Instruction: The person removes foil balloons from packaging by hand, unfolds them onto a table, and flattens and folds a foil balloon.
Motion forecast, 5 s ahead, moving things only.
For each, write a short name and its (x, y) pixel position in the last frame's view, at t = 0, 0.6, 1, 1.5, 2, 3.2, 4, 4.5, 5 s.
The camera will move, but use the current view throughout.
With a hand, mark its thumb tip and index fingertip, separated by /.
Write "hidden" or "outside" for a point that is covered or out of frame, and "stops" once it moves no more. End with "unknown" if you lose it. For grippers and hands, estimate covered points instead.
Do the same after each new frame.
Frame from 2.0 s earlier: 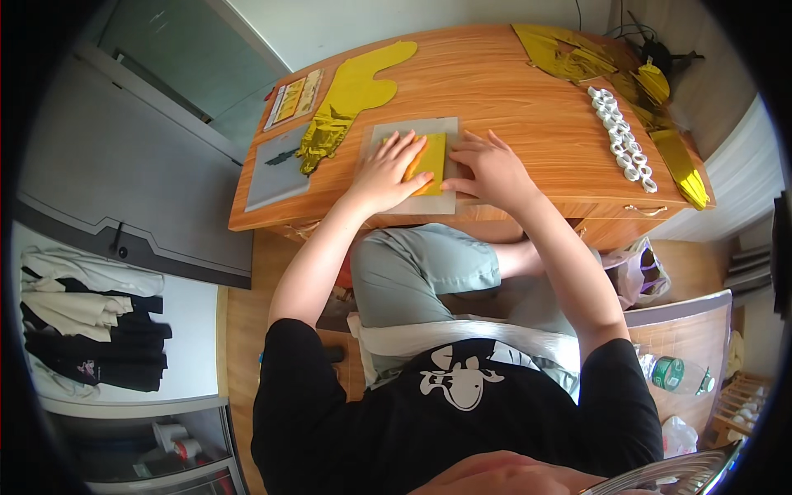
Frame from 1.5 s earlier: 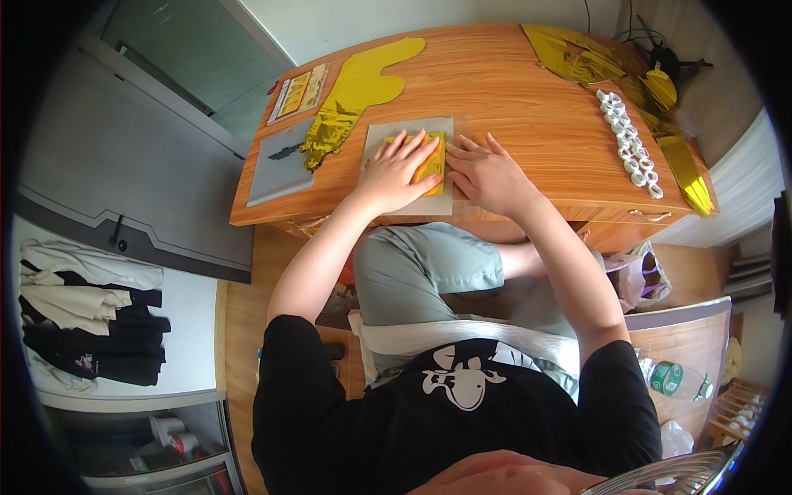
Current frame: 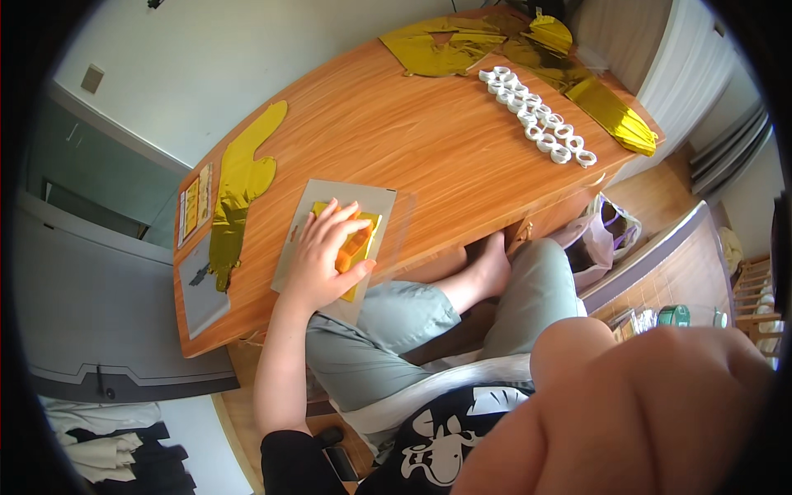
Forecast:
right hand: (669, 366)/(606, 394) (681, 427)/(625, 453) (678, 440)/(623, 468) (694, 443)/(647, 469) (689, 474)/outside unknown

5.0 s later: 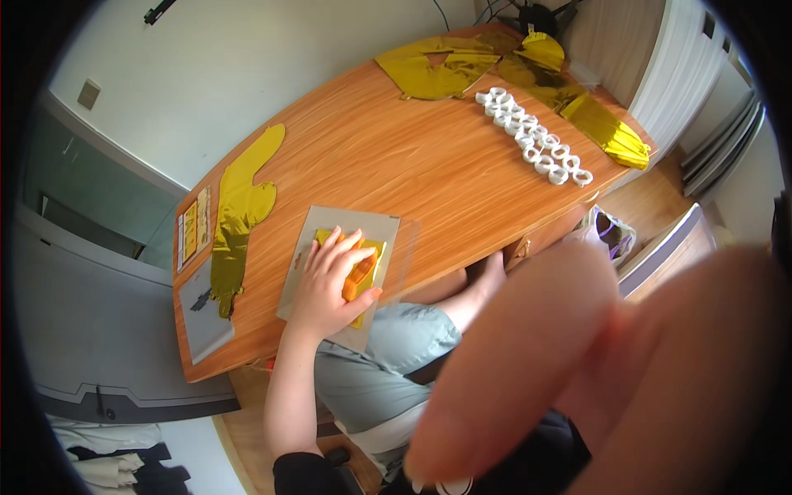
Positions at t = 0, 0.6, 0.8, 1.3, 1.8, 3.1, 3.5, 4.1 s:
clear packet with card and folded gold balloon: (343, 273) (344, 274) (347, 271) (344, 269) (342, 259) (345, 271) (347, 263) (374, 234)
left hand: (378, 287)/(371, 250) (379, 285)/(371, 249) (380, 284)/(372, 248) (382, 281)/(371, 244) (383, 278)/(373, 243) (380, 285)/(370, 249) (390, 277)/(388, 232) (414, 259)/(426, 217)

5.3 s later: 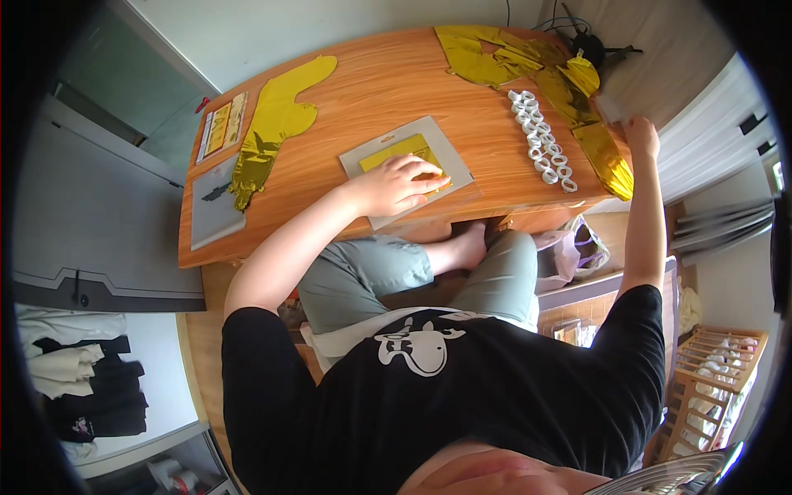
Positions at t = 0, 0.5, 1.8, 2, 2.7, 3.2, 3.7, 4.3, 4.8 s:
clear packet with card and folded gold balloon: (406, 170) (408, 169) (407, 171) (407, 171) (408, 172) (408, 172) (408, 168) (408, 163) (410, 143)
thin white straw: (618, 123) (475, 207) (443, 197) hidden hidden hidden hidden hidden hidden
right hand: (629, 120)/(630, 120) (499, 224)/(495, 215) (441, 223)/(446, 199) (425, 232)/(432, 203) (422, 232)/(429, 210) (431, 230)/(429, 208) (454, 215)/(461, 197) (449, 212)/(448, 203) (404, 210)/(401, 201)

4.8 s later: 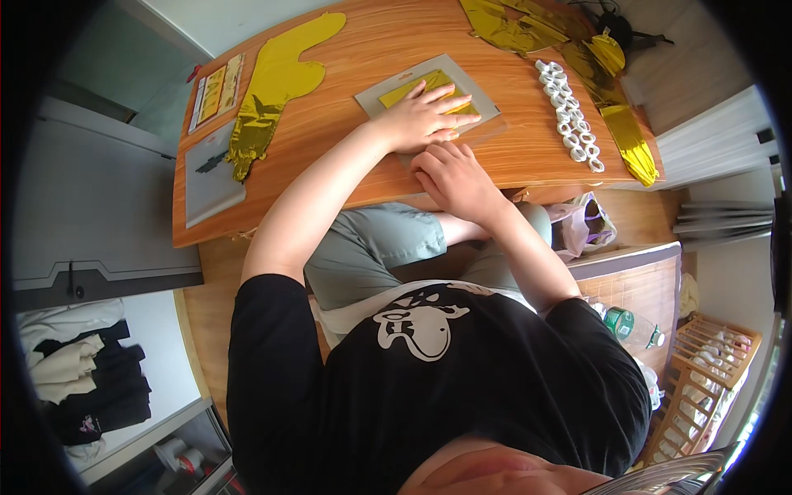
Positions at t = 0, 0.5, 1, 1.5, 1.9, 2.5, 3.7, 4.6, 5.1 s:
clear packet with card and folded gold balloon: (427, 106) (427, 105) (428, 106) (428, 105) (421, 124) (429, 162) (413, 173) (414, 176) (411, 179)
clear adhesive backing strip: hidden hidden (467, 145) (468, 144) (492, 172) hidden (492, 246) (492, 259) (498, 266)
left hand: (451, 140)/(477, 120) (454, 137)/(474, 112) (450, 138)/(473, 114) (452, 141)/(473, 113) (441, 167)/(466, 139) (429, 224)/(466, 191) (379, 229)/(381, 220) (363, 224)/(361, 209) (357, 227)/(357, 214)
right hand: (423, 178)/(420, 169) (417, 185)/(416, 174) (417, 180)/(417, 175) (417, 175)/(417, 171) (533, 165)/(529, 166) (483, 210)/(480, 181) (483, 208)/(486, 206) (478, 207)/(489, 212) (477, 210)/(473, 206)

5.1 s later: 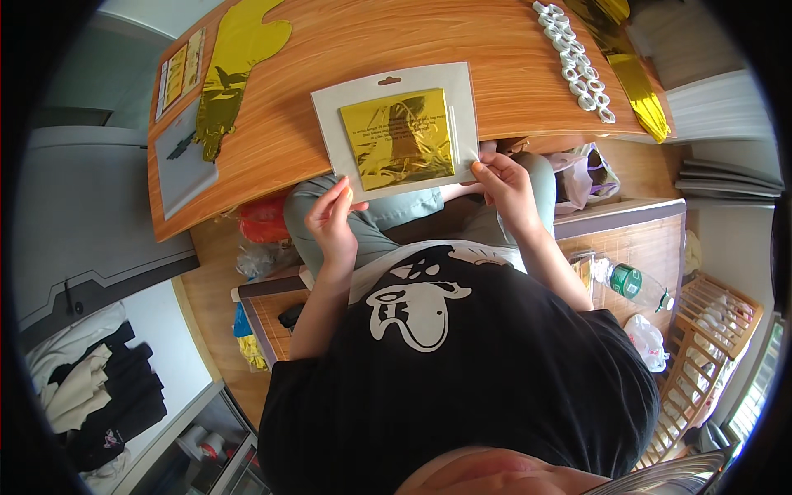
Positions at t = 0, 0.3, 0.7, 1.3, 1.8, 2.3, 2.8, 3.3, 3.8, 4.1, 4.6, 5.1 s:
clear packet with card and folded gold balloon: (397, 135) (396, 140) (402, 149) (404, 159) (375, 167) (367, 190) (495, 240) (578, 303) (584, 281) stops
thin white straw: (454, 131) (456, 139) (460, 147) (463, 158) (446, 172) (439, 185) hidden hidden hidden hidden hidden hidden
clear adhesive backing strip: (502, 225) (501, 228) (500, 232) (497, 238) (478, 243) hidden hidden hidden hidden (317, 279) (291, 254) (265, 236)
left hand: (343, 192)/(342, 178) (345, 196)/(344, 183) (349, 203)/(352, 192) (330, 210)/(340, 191) (411, 208)/(418, 204) (310, 230)/(324, 249) (420, 261)/(419, 242) (417, 253)/(428, 248) (387, 273)/(388, 263) (298, 275)/(302, 272) (273, 257)/(278, 252) (267, 240)/(271, 237)
right hand: (476, 164)/(471, 160) (476, 166)/(470, 169) (482, 172)/(475, 175) (480, 184)/(474, 189) (460, 199)/(454, 201) (455, 211)/(450, 209) (555, 244)/(558, 231) (574, 317)/(585, 309) (381, 304)/(376, 296) (316, 279)/(300, 272) (298, 260)/(283, 247) (275, 227)/(269, 223)

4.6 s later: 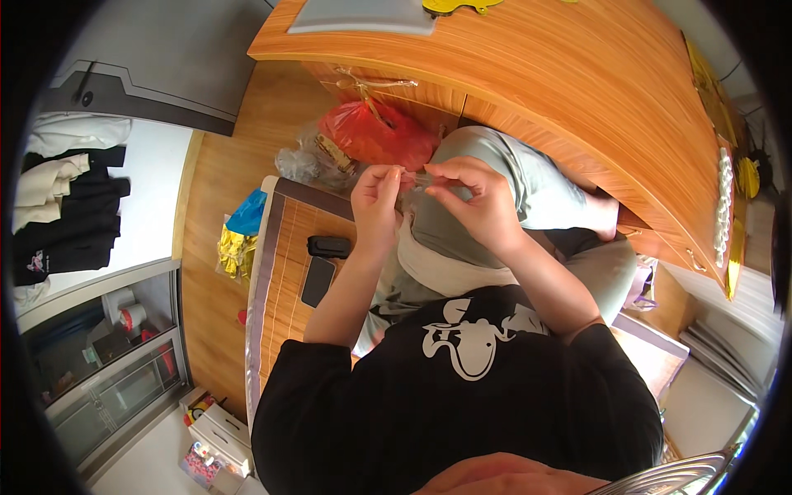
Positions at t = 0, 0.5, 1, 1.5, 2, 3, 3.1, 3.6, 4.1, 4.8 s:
clear adhesive backing strip: (423, 181) (399, 140) (385, 127) (376, 130) hidden hidden hidden hidden hidden hidden
red plastic bag: (375, 134) (375, 134) (357, 129) (364, 138) (378, 125) stops
large gold foil balloon: hidden hidden hidden hidden hidden (726, 102) (726, 102) (715, 85) (711, 85) hidden
left hand: (391, 169)/(398, 168) (374, 146)/(378, 147) (392, 141)/(388, 144) (371, 154)/(370, 159) (365, 162)/(373, 156) (717, 83)/(708, 62) (685, 67)/(671, 40) (699, 122)/(695, 85) (700, 129)/(695, 97) (697, 128)/(693, 99)
right hand: (434, 193)/(429, 167) (422, 139)/(417, 129) (393, 121)/(391, 117) (392, 130)/(384, 121) (432, 176)/(421, 165) (721, 162)/(724, 153) (707, 125)/(710, 113) (704, 109)/(702, 106) (712, 104)/(710, 104) unknown

